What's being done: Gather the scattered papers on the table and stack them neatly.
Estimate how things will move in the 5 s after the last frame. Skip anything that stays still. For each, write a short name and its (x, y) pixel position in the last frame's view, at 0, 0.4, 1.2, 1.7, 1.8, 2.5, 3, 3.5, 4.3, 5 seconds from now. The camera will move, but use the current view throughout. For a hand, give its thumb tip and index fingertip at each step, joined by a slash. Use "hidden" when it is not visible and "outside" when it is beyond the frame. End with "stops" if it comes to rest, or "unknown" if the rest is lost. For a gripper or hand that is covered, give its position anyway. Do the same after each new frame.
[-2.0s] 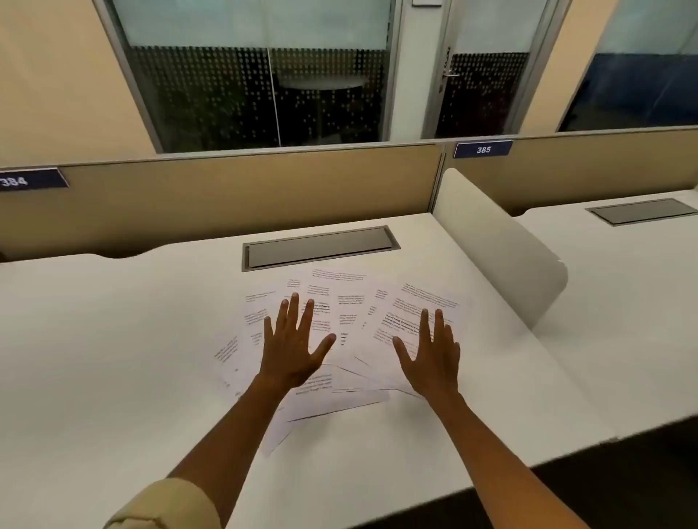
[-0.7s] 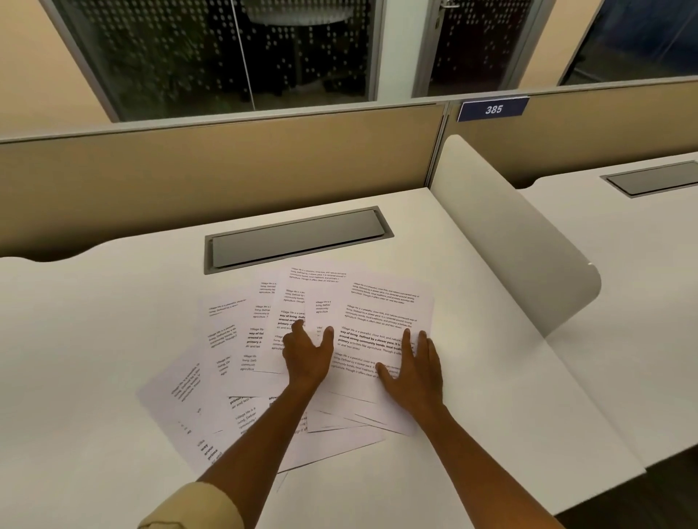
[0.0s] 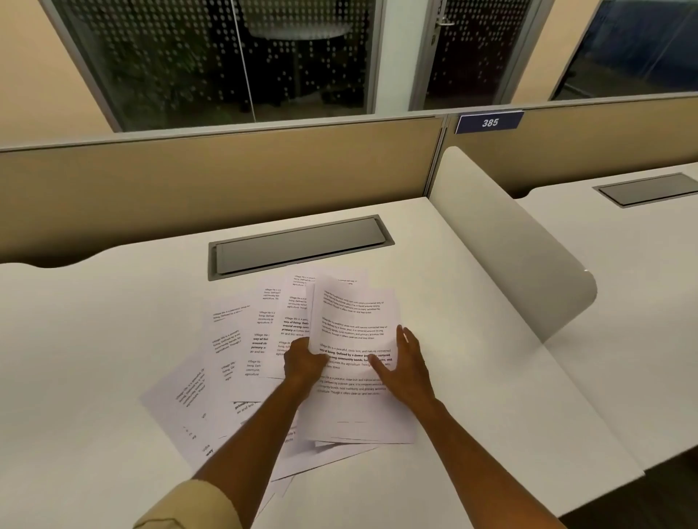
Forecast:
stack of printed white papers: (351, 360) (348, 348) (318, 360) (304, 362) (303, 363) (294, 366) (289, 371) (288, 373) (290, 369) (309, 369)
left hand: (329, 355)/(319, 343) (319, 346)/(312, 334) (280, 347)/(261, 342) (271, 337)/(240, 338) (270, 337)/(240, 340) (266, 340)/(238, 341) (256, 344)/(227, 355) (252, 382)/(247, 363) (273, 363)/(265, 347) (204, 387)/(181, 398)
right hand: (369, 356)/(400, 326) (377, 334)/(402, 320) (358, 336)/(363, 334) (337, 336)/(345, 331) (336, 335)/(344, 330) (317, 339)/(329, 332) (312, 341)/(322, 334) (316, 345)/(332, 328) (306, 348)/(315, 333) (342, 341)/(350, 332)

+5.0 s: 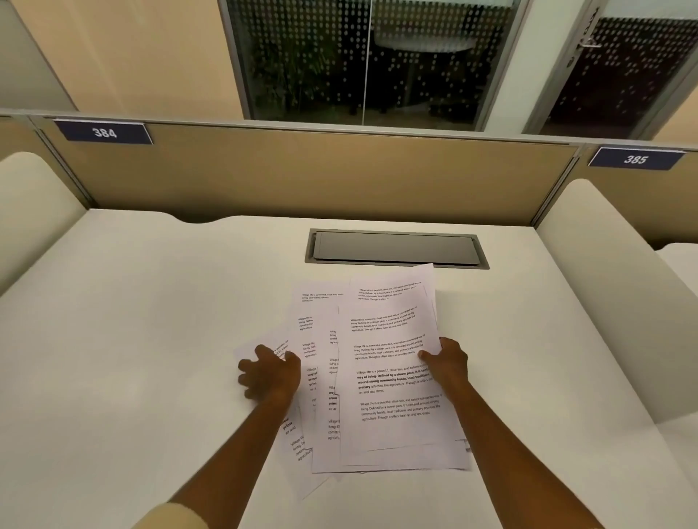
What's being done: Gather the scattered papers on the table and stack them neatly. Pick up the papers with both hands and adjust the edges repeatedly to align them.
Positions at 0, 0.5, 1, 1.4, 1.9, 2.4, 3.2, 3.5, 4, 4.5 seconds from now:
stack of printed white papers: (384, 369) (360, 371) (359, 374) (352, 376) (347, 376) (346, 354) (368, 277) (375, 272) (364, 291) (368, 268)
left hand: (290, 355)/(269, 359) (294, 349)/(270, 351) (270, 350)/(263, 361) (288, 333)/(274, 349) (316, 358)/(304, 356) (321, 347)/(309, 330) (335, 285)/(320, 271) (340, 282)/(326, 270) (328, 296)/(313, 279) (335, 275)/(317, 255)
right hand: (421, 351)/(430, 346) (395, 353)/(403, 348) (410, 352)/(410, 352) (391, 346)/(396, 344) (392, 349)/(401, 354) (378, 345)/(403, 332) (404, 290)/(415, 279) (409, 291)/(422, 276) (400, 304)/(411, 286) (405, 286)/(411, 272)

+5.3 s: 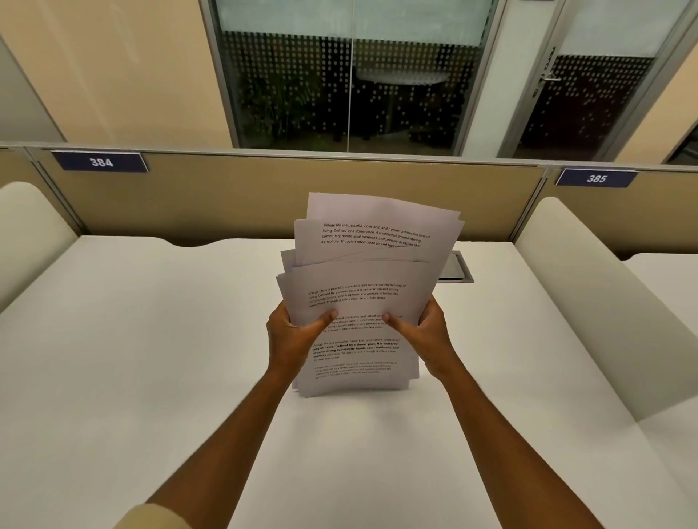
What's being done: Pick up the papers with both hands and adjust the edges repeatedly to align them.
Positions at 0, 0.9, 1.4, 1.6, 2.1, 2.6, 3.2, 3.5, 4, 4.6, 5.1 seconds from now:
stack of printed white papers: (360, 297) (352, 282) (345, 285) (346, 285) (347, 302) (347, 299) (346, 306) (342, 308) (344, 297) (344, 296) (345, 304)
left hand: (336, 310)/(316, 293) (306, 288)/(305, 273) (311, 290)/(295, 274) (316, 288)/(294, 271) (317, 288)/(305, 280) (291, 231)/(306, 265) (286, 247)/(301, 265) (278, 251)/(296, 267) (283, 236)/(298, 266) (316, 286)/(297, 271) (321, 296)/(302, 286)
right hand: (382, 314)/(401, 290) (378, 290)/(387, 273) (377, 286)/(388, 269) (374, 290)/(391, 270) (385, 267)/(399, 258) (409, 235)/(394, 259) (399, 237)/(396, 256) (400, 237)/(393, 260) (368, 239)/(392, 246) (373, 272)/(402, 248) (371, 296)/(390, 277)

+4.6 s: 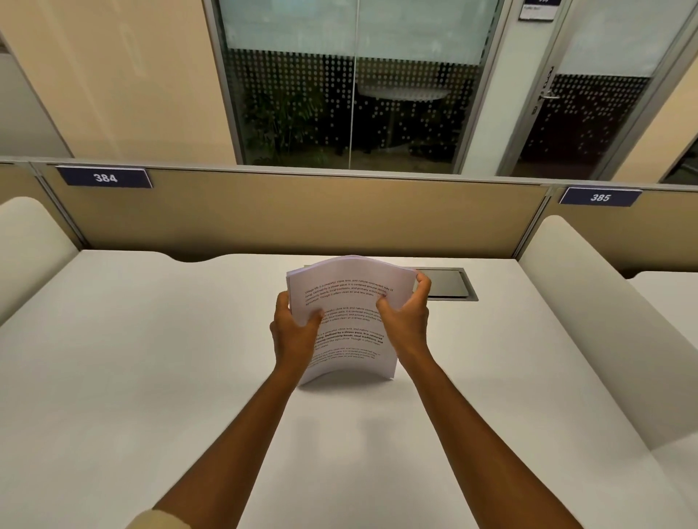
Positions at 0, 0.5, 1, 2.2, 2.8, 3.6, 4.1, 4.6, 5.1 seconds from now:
stack of printed white papers: (349, 319) (349, 326) (349, 327) (350, 326) (353, 325) (354, 332) (357, 305) (350, 305) (365, 318)
left hand: (320, 307)/(301, 292) (325, 319)/(306, 307) (301, 280)/(311, 303) (329, 307)/(314, 299) (320, 340)/(316, 324) (323, 352)/(320, 339) (314, 311)/(318, 304) (312, 291)/(322, 287) (307, 304)/(292, 294)
right hand: (379, 294)/(408, 270) (376, 318)/(395, 299) (388, 298)/(394, 292) (384, 291)/(395, 291) (377, 337)/(391, 318) (377, 354)/(392, 333) (394, 313)/(414, 295) (404, 295)/(407, 285) (418, 294)/(416, 292)

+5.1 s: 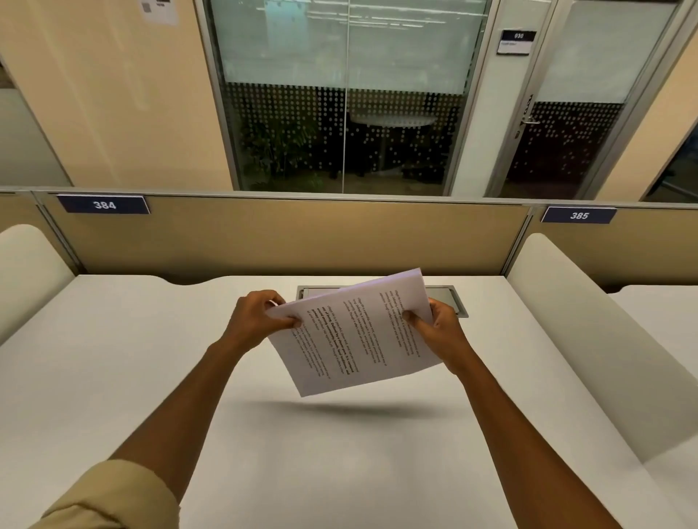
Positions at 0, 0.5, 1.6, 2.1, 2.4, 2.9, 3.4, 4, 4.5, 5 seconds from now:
stack of printed white papers: (354, 335) (347, 353) (338, 350) (340, 347) (343, 322) (352, 325) (360, 327) (349, 341) (341, 343) (334, 348)
left hand: (299, 322)/(284, 313) (290, 350)/(293, 341) (285, 360)/(280, 345) (285, 351)/(285, 339) (290, 313)/(292, 305) (310, 291)/(319, 288) (318, 296)/(307, 294) (303, 334)/(312, 328) (292, 342)/(300, 335) (290, 354)/(291, 346)
right hand: (405, 310)/(404, 309) (401, 337)/(402, 329) (391, 355)/(400, 338) (393, 353)/(402, 338) (405, 327)/(420, 317) (385, 313)/(397, 285) (385, 305)/(386, 302) (388, 325)/(387, 317) (378, 338)/(381, 326) (370, 350)/(377, 339)

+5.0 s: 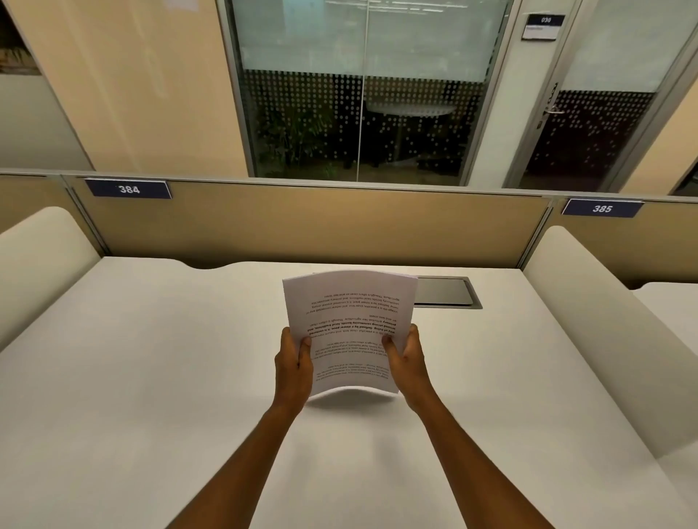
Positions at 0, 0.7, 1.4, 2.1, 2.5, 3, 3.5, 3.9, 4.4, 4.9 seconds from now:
stack of printed white papers: (349, 333) (356, 305) (351, 297) (367, 320) (358, 325) (354, 325) (352, 334) (353, 335) (356, 319) (382, 319)
left hand: (306, 337)/(307, 329) (314, 301)/(312, 302) (329, 272)/(323, 275) (305, 302)/(285, 308) (297, 326)/(301, 320) (296, 326)/(297, 317) (293, 343)/(293, 331) (298, 330)/(297, 326) (302, 284)/(310, 284) (341, 272)/(330, 276)
right hand: (384, 335)/(391, 325) (391, 314)/(400, 304) (410, 293)/(420, 276) (420, 300)/(419, 297) (416, 308)/(414, 301) (410, 325)/(411, 313) (406, 339)/(410, 323) (404, 339)/(408, 328) (418, 329)/(423, 310) (419, 315)/(417, 310)

